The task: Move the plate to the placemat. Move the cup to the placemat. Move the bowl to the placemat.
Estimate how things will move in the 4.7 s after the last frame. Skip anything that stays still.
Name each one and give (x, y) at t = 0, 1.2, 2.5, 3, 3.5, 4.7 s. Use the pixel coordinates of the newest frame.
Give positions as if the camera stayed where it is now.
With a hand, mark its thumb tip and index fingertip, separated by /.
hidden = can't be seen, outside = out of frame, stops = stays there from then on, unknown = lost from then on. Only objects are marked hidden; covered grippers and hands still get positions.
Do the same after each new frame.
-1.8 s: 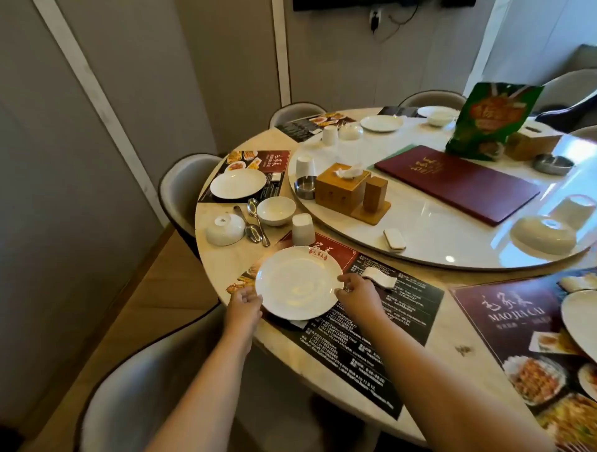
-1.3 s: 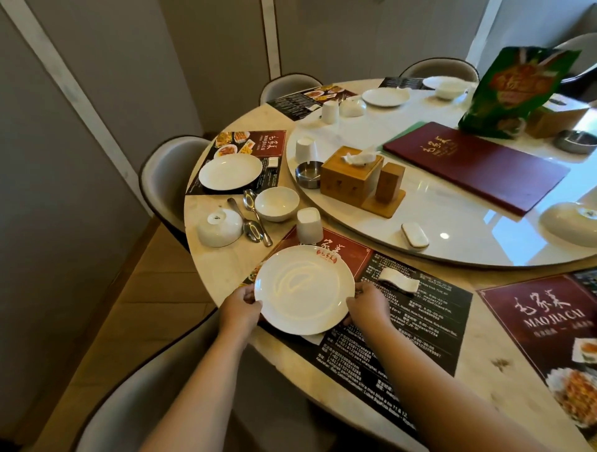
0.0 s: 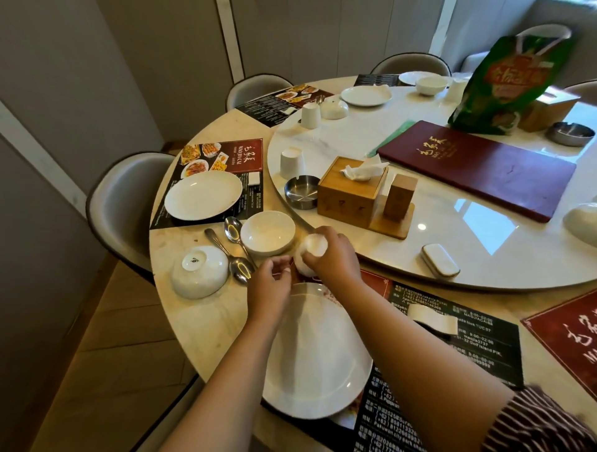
small white cup: (311, 253) (501, 333) stops
small white bowl: (268, 233) (268, 233) (268, 233) (348, 282) (449, 388) (452, 404)
left hand: (285, 264)/(288, 255) (490, 331)/(503, 314) (253, 247)/(245, 236) (313, 290)/(306, 269) (423, 402)/(409, 373) outside
right hand: (302, 252)/(316, 227) (492, 353)/(519, 319) (284, 241)/(295, 221) (376, 298)/(381, 269) (495, 408)/(495, 379) outside

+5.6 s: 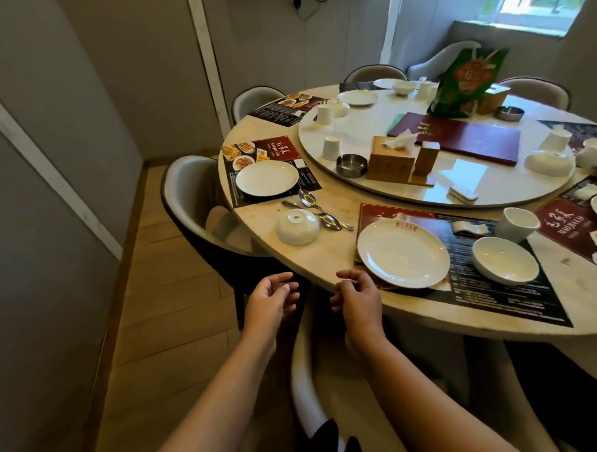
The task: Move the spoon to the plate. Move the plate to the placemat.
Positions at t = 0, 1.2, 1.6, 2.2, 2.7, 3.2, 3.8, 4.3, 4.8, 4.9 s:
metal spoon: (317, 215) (308, 208) (332, 210) (359, 197) (400, 256) (395, 256) (392, 260) stops
white plate with red logo: (267, 178) (267, 178) (267, 178) (267, 178) (267, 178) (267, 178) (267, 178) (266, 180) (252, 155) (250, 152)
left hand: (285, 287)/(291, 277) (285, 202)/(296, 199) (286, 213)/(296, 205) (326, 203)/(333, 204) (359, 226)/(364, 223) (355, 224)/(364, 221) (294, 171)/(301, 169) (244, 167)/(254, 160) (229, 148)/(237, 141) (227, 147)/(235, 140)
right hand: (343, 282)/(337, 272) (323, 212)/(316, 203) (329, 216)/(324, 205) (344, 197)/(343, 198) (396, 257)/(402, 258) (398, 260)/(403, 259) (303, 192)/(304, 189) (273, 193)/(287, 191) (264, 167)/(276, 162) (263, 163)/(272, 159)

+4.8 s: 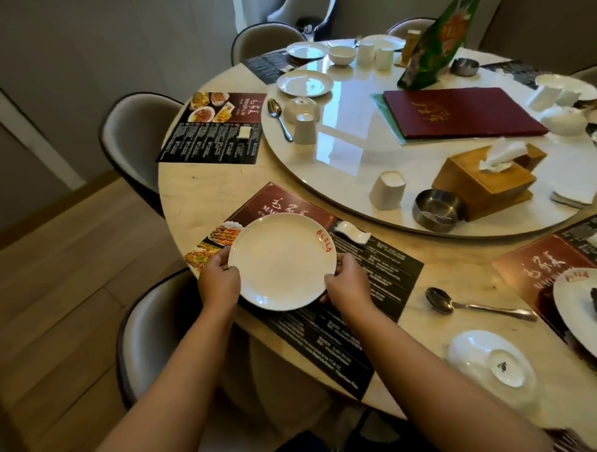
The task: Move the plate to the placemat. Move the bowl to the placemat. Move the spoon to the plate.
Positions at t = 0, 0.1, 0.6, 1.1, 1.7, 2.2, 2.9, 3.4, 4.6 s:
white plate with red logo: (282, 261) (271, 254) (257, 248) stops
small white bowl: (493, 369) (493, 369) (493, 369) (493, 369) (479, 367) (411, 328) (338, 291) stops
metal spoon: (478, 306) (478, 306) (478, 306) (478, 306) (478, 306) (478, 306) (478, 306) (478, 306) (320, 237)
left hand: (232, 270)/(230, 245) (221, 267)/(220, 242) (210, 260)/(205, 238) (344, 281)/(353, 274) (450, 349)/(463, 338) (382, 306)/(385, 293) (311, 287)/(306, 273) (381, 282)/(394, 272) (314, 259)/(315, 260)
right hand: (328, 277)/(334, 256) (317, 269)/(319, 250) (302, 257)/(303, 245) (376, 303)/(379, 283) (462, 392)/(485, 328) (456, 302)/(420, 310) (370, 294)/(363, 285) (437, 294)/(430, 285) (341, 217)/(339, 212)

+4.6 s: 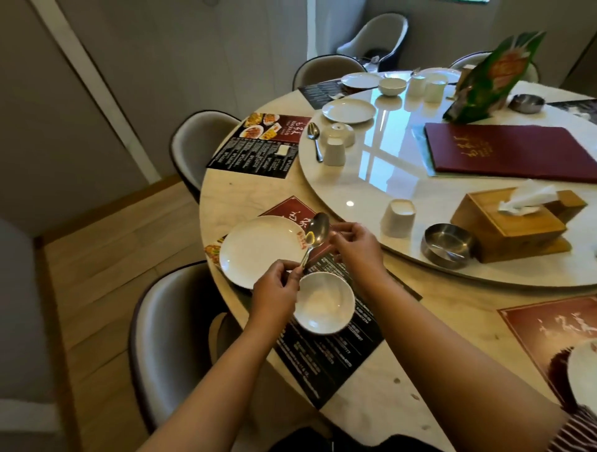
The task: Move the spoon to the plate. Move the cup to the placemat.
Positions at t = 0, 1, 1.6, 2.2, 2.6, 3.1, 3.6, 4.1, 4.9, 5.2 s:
metal spoon: (309, 248) (260, 258) (262, 260) (261, 266) stops
small white cup: (398, 218) (398, 218) (398, 218) (394, 217) (390, 213) (390, 268) (389, 280) stops
left hand: (298, 266)/(300, 268) (249, 272)/(247, 259) (250, 273)/(249, 255) (370, 224)/(378, 220) (364, 225)/(365, 227) (376, 255)/(378, 250) (368, 268)/(375, 261) (281, 284)/(293, 278) (126, 282)/(139, 276) (120, 235)/(133, 229)
right hand: (333, 233)/(333, 229) (304, 276)/(299, 272) (317, 269)/(310, 264) (388, 217)/(394, 195) (389, 215)/(407, 199) (378, 283)/(402, 256) (383, 299)/(409, 261) (309, 314)/(312, 293) (172, 300)/(168, 286) (163, 247)/(162, 236)

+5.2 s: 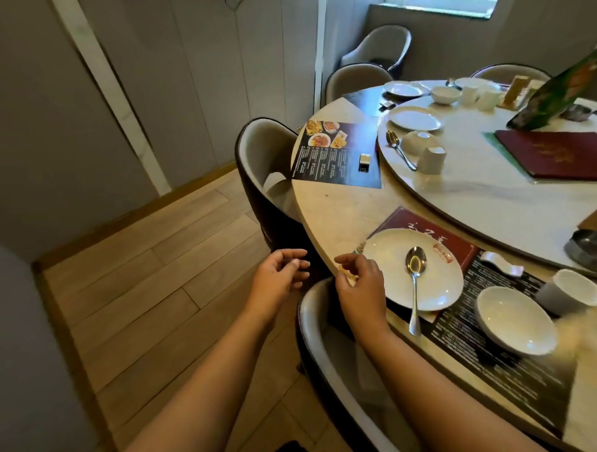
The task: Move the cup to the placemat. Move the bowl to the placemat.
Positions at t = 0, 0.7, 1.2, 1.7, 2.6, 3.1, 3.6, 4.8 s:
small white cup: (431, 160) (431, 160) (431, 160) (431, 160) (434, 151) (387, 154) (372, 165) (372, 167)
left hand: (294, 262)/(304, 254) (257, 177)/(265, 174) (286, 147)/(293, 147) (345, 128)/(351, 127) (399, 145)/(407, 148) (382, 139)/(389, 143) (368, 150)/(374, 151) (408, 122)/(417, 119)
right hand: (340, 273)/(336, 260) (291, 192)/(290, 182) (314, 163)/(313, 151) (365, 141)/(367, 132) (423, 145)/(447, 141) (372, 148)/(400, 148) (359, 163)/(386, 160) (403, 142)/(429, 129)

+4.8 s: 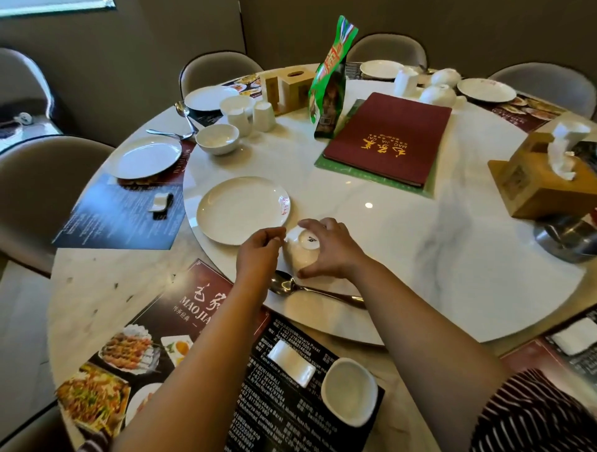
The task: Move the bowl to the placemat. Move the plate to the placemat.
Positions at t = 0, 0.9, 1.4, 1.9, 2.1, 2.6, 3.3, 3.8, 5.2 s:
small white bowl: (306, 248) (260, 371) outside outside stops
white plate with red logo: (243, 210) (243, 210) (243, 210) (243, 210) (243, 210) (243, 210) (243, 210) (242, 211) (169, 360)
left hand: (275, 241)/(286, 229) (226, 350)/(235, 340) (215, 430)/(224, 421) (209, 440)/(221, 423) (185, 428)/(199, 417) (73, 388)/(95, 380) (100, 294)/(115, 287) (202, 199)/(216, 183) (121, 332)/(140, 312)
right hand: (299, 273)/(301, 222) (295, 392)/(297, 376) outside outside outside/(276, 449) (127, 427)/(110, 415) (157, 312)/(152, 297) (228, 241)/(248, 237) (143, 435)/(171, 410)

